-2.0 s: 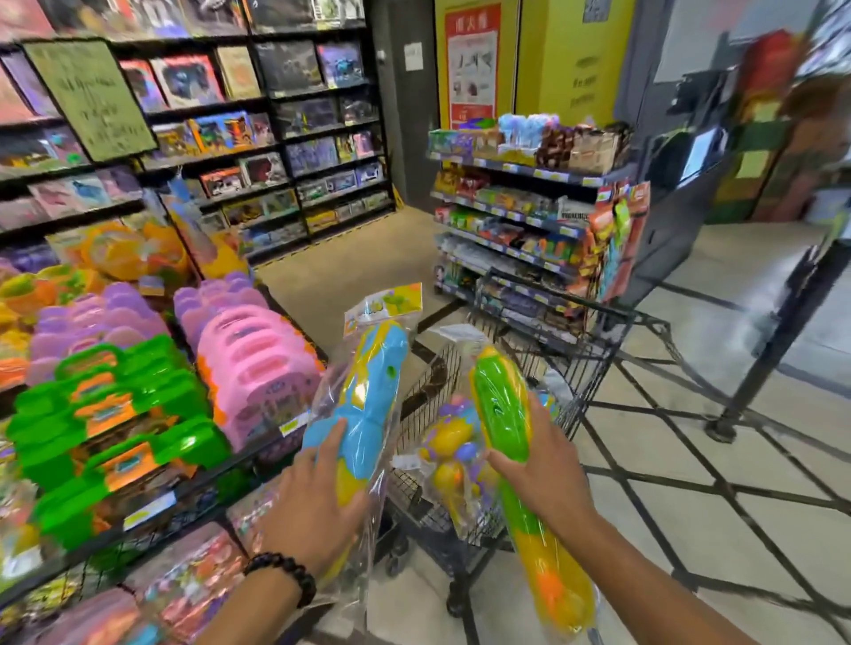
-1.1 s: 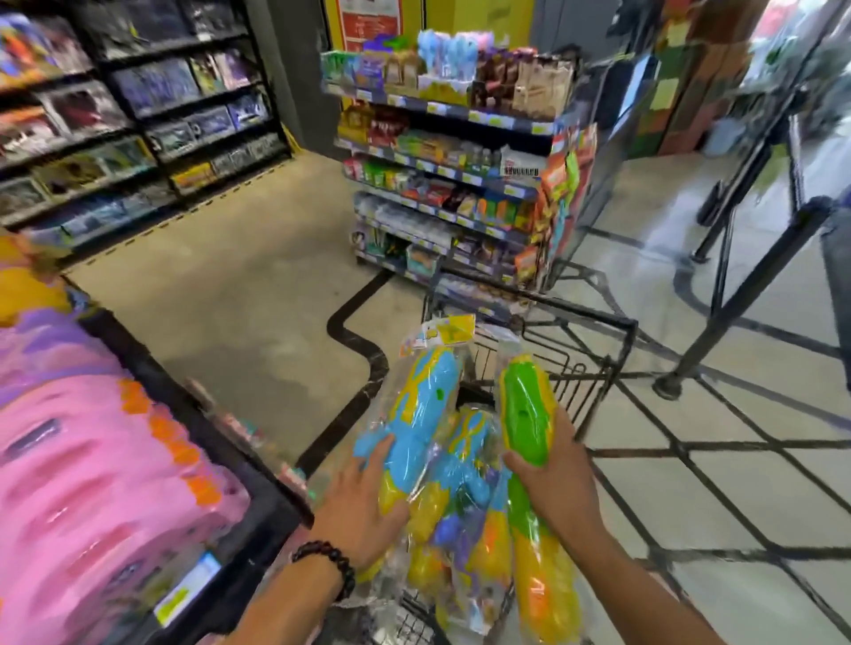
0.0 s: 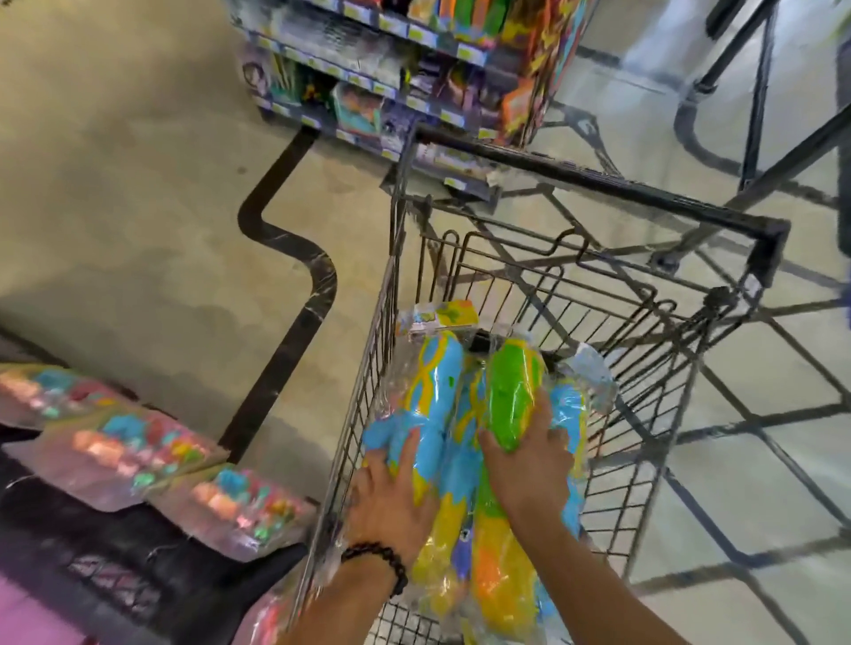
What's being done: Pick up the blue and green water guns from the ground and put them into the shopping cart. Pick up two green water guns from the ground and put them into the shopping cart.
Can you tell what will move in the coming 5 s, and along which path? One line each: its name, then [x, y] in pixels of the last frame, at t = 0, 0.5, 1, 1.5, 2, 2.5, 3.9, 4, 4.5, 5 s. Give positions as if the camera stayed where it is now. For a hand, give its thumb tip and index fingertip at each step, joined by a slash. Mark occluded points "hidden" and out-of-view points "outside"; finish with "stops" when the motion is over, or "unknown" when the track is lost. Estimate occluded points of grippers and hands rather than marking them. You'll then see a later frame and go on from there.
green and yellow water gun: [505, 479] [477, 460] [471, 459] [476, 471] stops
left hand: [433, 486]/[407, 429] [415, 481]/[394, 427] [409, 490]/[377, 432] [400, 613]/[344, 527] unknown
right hand: [486, 427]/[550, 388] [455, 423]/[509, 386] [459, 462]/[496, 404] [498, 558]/[516, 456] outside unknown

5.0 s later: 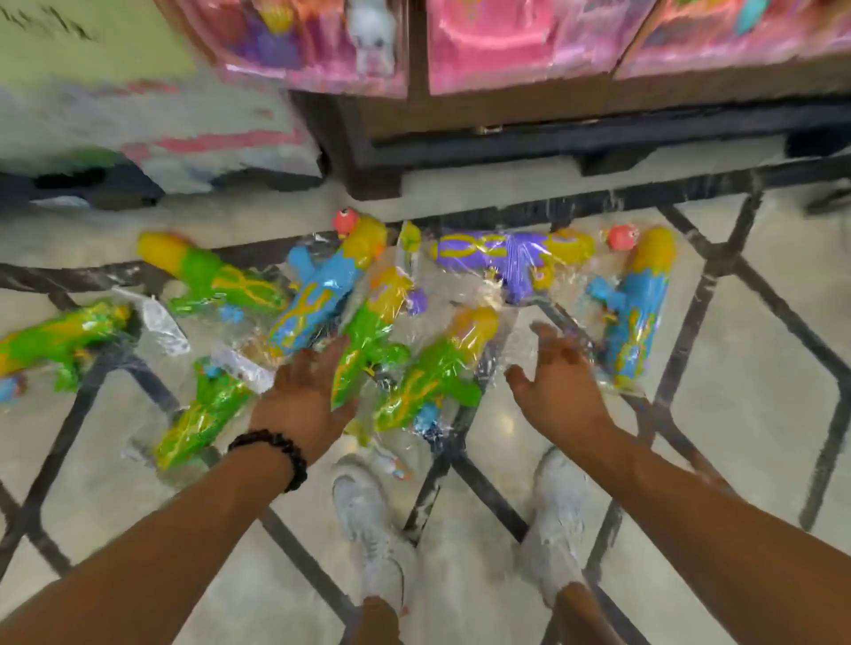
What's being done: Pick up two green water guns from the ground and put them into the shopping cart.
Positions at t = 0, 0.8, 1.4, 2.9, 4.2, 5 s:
green water gun with purple fish: [368, 332] [374, 330] [375, 351] hidden hidden hidden
green and yellow water gun: [436, 368] [440, 364] [454, 380] hidden hidden hidden
left hand: [355, 397]/[337, 332] [370, 374]/[345, 326] [377, 401]/[347, 351] unknown
right hand: [514, 365]/[535, 326] [396, 369]/[462, 354] [424, 381]/[485, 359] unknown

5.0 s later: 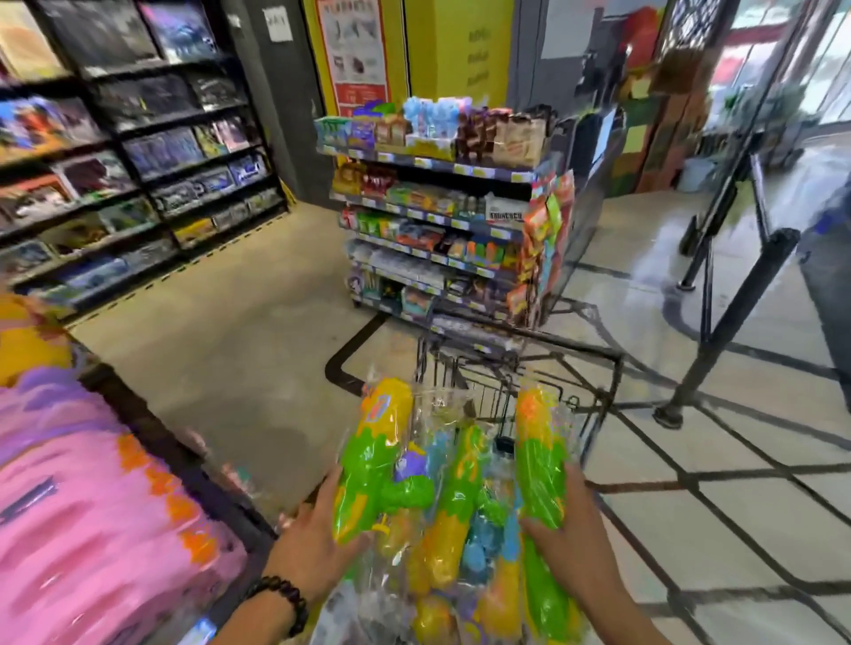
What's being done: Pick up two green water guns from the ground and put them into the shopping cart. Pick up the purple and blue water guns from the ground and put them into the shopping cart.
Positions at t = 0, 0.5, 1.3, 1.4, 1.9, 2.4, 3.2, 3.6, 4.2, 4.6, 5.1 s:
green water gun with purple fish: [370, 463] [421, 435] [422, 445] stops
green and yellow water gun: [545, 505] [523, 473] [501, 493] [501, 493] [498, 483] stops
left hand: [377, 539]/[335, 461] [421, 474]/[398, 427] [416, 477]/[401, 444] [415, 477]/[400, 443] [406, 471]/[393, 435] [376, 497]/[355, 460] unknown
right hand: [521, 519]/[570, 460] [497, 463]/[537, 426] [471, 492]/[499, 441] [470, 488]/[498, 439] [469, 476]/[498, 434] [433, 479]/[415, 446] outside unknown

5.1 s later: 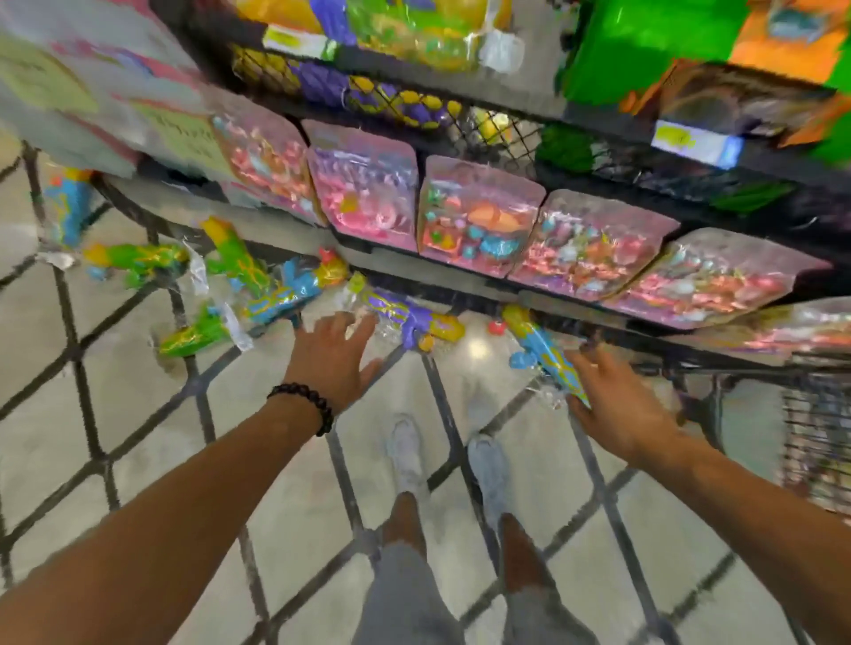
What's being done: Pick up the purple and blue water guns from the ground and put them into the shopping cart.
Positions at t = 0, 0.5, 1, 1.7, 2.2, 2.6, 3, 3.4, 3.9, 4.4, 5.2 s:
purple and yellow water gun: [412, 319] [412, 319] [415, 319] [415, 327] [412, 339] [428, 345] [521, 361] outside outside outside outside
blue water gun with red fish: [545, 354] [545, 354] [531, 344] [534, 360] [541, 375] [589, 416] [679, 477] outside outside outside outside
left hand: [375, 372]/[366, 329] [385, 345]/[388, 317] [389, 332]/[408, 310] [410, 352]/[402, 320] [407, 375]/[397, 334] [411, 384]/[413, 326] [491, 412]/[507, 329] [840, 432]/outside outside outside outside
right hand: [572, 404]/[570, 359] [514, 381]/[522, 358] [518, 368]/[531, 341] [522, 370]/[530, 332] [527, 388]/[543, 344] [569, 420]/[611, 362] [650, 494]/[728, 434] outside outside outside outside

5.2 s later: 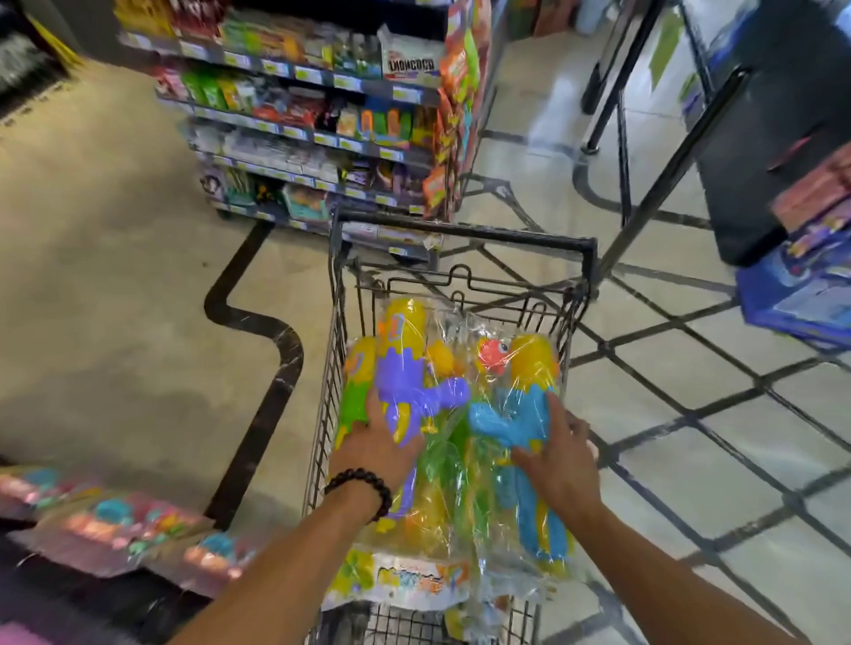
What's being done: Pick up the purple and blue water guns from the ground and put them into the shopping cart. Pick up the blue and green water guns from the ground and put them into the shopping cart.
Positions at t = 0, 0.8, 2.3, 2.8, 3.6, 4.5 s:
left hand: [417, 431]/[368, 384] [428, 431]/[403, 386] unknown

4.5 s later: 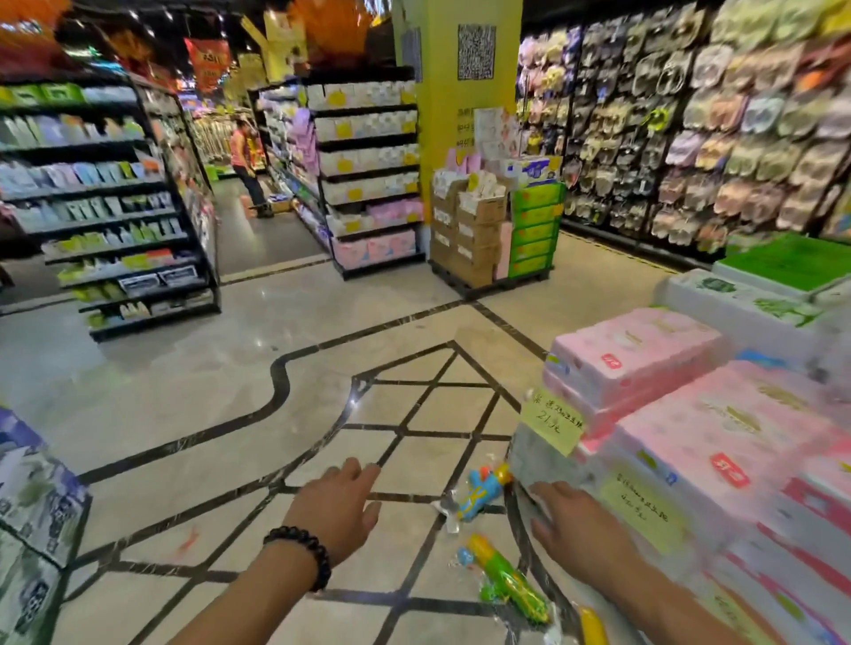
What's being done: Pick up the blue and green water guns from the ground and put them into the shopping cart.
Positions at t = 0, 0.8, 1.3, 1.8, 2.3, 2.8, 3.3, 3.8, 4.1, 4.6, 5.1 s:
blue water gun with red fish: [484, 492] [484, 492] [484, 492] [484, 492] [484, 492] [484, 492] [488, 487] [471, 495] [499, 519] [562, 512] [612, 468]
green and yellow water gun: [508, 579] [508, 579] [508, 579] [508, 579] [508, 579] [508, 579] [508, 579] [491, 578] [503, 571] [550, 586] [566, 604]
left hand: [384, 501]/[382, 470] [431, 343]/[437, 334] [475, 339]/[484, 334] [476, 378]/[489, 373] [470, 458]/[481, 452] [475, 504]/[480, 485] [478, 513]/[477, 484] [457, 510]/[468, 489] [471, 520]/[496, 506] [518, 503]/[556, 495] [558, 454]/[615, 451]
right hand: [537, 518]/[532, 495] [498, 386]/[504, 378] [522, 385]/[536, 384] [500, 413]/[519, 416] [481, 496]/[497, 505] [480, 542]/[499, 564] [494, 545]/[504, 582] [471, 554]/[494, 579] [478, 552]/[508, 569] [522, 555]/[557, 582] [534, 546]/[581, 580]

